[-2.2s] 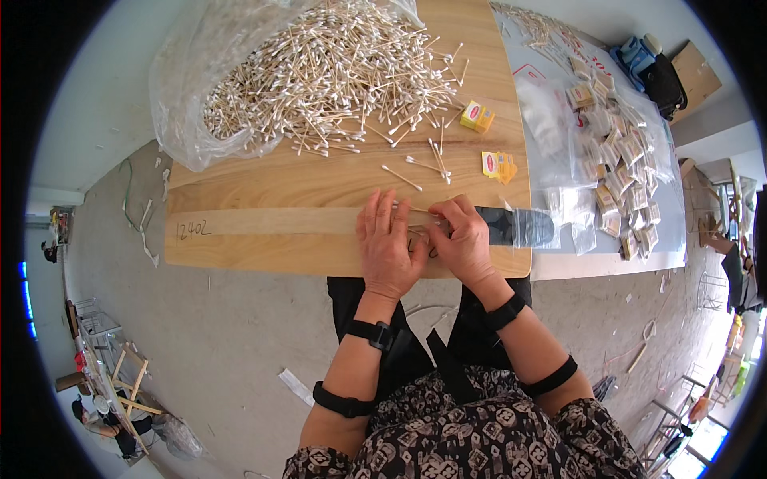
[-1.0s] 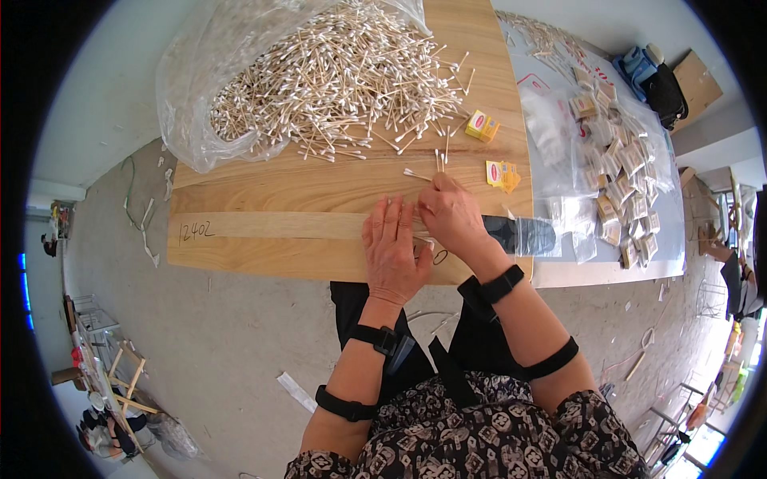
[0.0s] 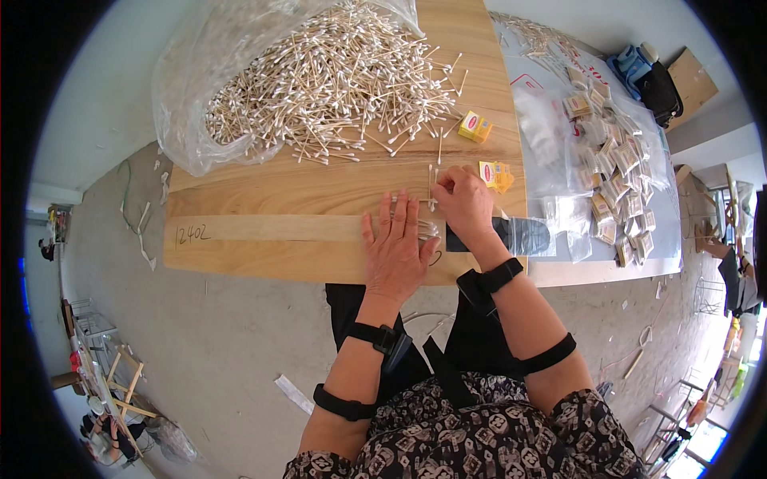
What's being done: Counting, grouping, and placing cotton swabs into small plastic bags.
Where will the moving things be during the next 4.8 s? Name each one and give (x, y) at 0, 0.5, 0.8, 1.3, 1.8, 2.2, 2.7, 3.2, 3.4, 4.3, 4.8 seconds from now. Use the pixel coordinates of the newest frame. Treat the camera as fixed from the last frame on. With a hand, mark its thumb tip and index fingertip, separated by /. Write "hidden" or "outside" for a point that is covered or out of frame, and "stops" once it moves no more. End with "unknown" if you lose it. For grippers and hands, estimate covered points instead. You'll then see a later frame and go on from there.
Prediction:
left hand: (433, 238)/(411, 199) (435, 241)/(411, 200) (437, 241)/(414, 201) (435, 242)/(414, 203) (439, 254)/(424, 208) (442, 259)/(426, 208) (385, 207)/(366, 181) (424, 226)/(400, 186) (431, 253)/(418, 204) (424, 258)/(412, 204) (431, 243)/(413, 201)
right hand: (440, 185)/(444, 187) (442, 155)/(445, 153) (439, 145)/(449, 133) (447, 154)/(454, 156) (442, 203)/(438, 201) (467, 227)/(469, 221) (468, 207)/(458, 189) (469, 201)/(458, 185) (452, 234)/(452, 219) (450, 246)/(451, 240) (453, 239)/(454, 229)

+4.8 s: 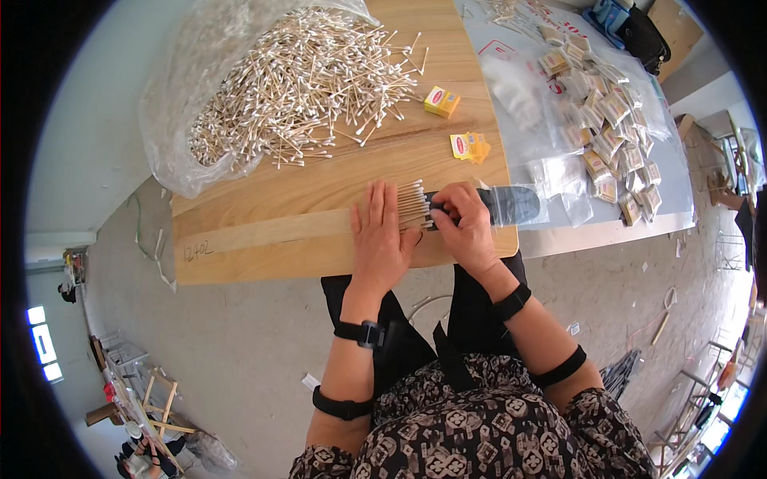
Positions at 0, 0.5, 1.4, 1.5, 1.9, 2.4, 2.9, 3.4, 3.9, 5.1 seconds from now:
bunch of cotton swabs: (405, 205) (411, 214) (414, 216) (415, 215) (431, 212) (480, 207) (497, 204) stops
yellow paper label: (463, 145) (463, 145) (463, 145) (463, 145) (463, 145) (463, 145) (463, 145) (463, 145) (454, 143) (443, 136)
left hand: (416, 225)/(392, 186) (380, 199)/(374, 174) unknown
right hand: (437, 218)/(436, 207) (443, 192)/(436, 173) (424, 248)/(426, 204) (419, 259)/(426, 202) (472, 228)/(485, 202) (498, 210)/(503, 213) (553, 194)/(553, 199) (520, 190)/(515, 196) (516, 194)/(512, 202) (517, 195)/(513, 201)

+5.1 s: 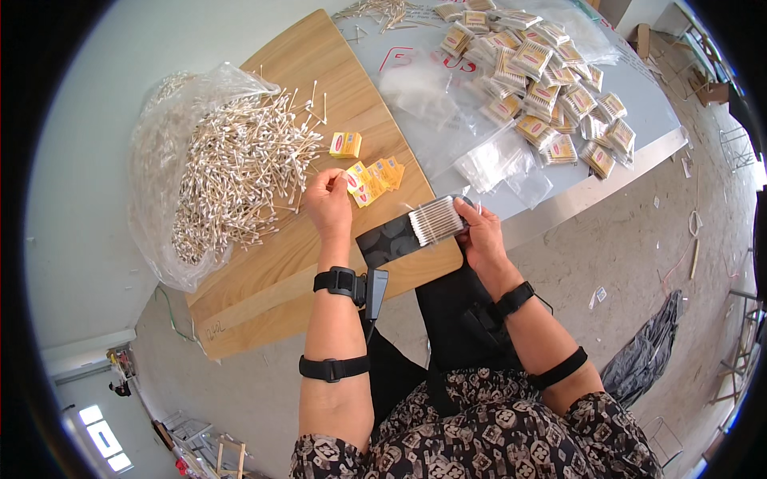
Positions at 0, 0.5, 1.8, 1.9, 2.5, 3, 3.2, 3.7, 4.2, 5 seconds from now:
yellow paper label: (356, 177) (403, 223) (434, 222) stops
bunch of cotton swabs: hidden hidden hidden hidden hidden (296, 225) (325, 236) (333, 233) (334, 238) (332, 239)
left hand: (340, 171)/(343, 175) (386, 215)/(384, 223) (433, 250)/(421, 224) (434, 250)/(421, 223) (289, 243)/(267, 231) (318, 237)/(287, 228) (347, 250)/(311, 236) (352, 249)/(319, 226) (356, 252)/(312, 222) (342, 263)/(307, 239)
right hand: (457, 199)/(456, 207) (452, 200)/(455, 205) (455, 193)/(455, 200) (455, 193)/(454, 200) (504, 200)/(507, 190) (410, 253)/(407, 247) (373, 247)/(366, 237) (352, 229)/(353, 226) (357, 244)/(358, 243) (362, 249)/(358, 238)

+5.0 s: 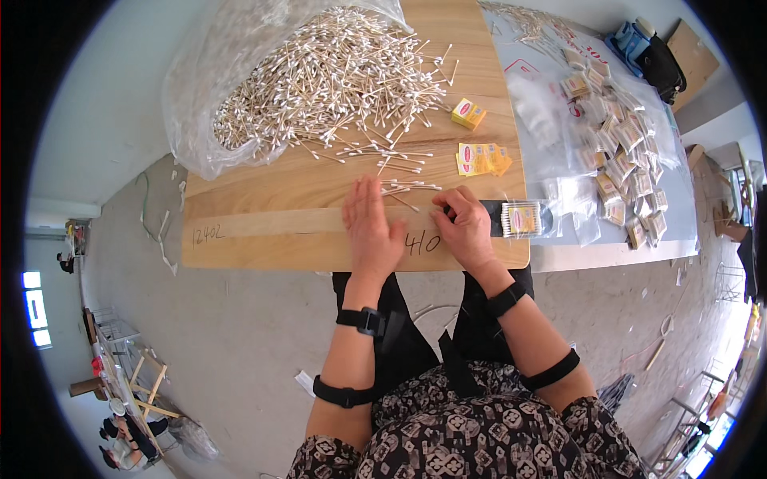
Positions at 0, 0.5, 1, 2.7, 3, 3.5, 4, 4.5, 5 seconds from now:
bunch of cotton swabs: (403, 192) (400, 197) (408, 222) (406, 216) (415, 213) (420, 212) (428, 216) (429, 210) (417, 213)
left hand: (402, 219)/(382, 178) (387, 215)/(388, 198) (403, 225)/(401, 220) (378, 210)/(374, 206) (398, 214)/(392, 208) (398, 180)/(377, 149) (434, 227)/(416, 191) (444, 226)/(418, 180) (376, 194)/(373, 176)
right hand: (434, 214)/(437, 202) (422, 216)/(422, 205) (438, 194)/(436, 182) (438, 183)/(439, 179) (412, 159)/(413, 150) (417, 161)/(418, 160) (436, 189)/(435, 186) (470, 197)/(469, 189) (457, 184)/(451, 170)

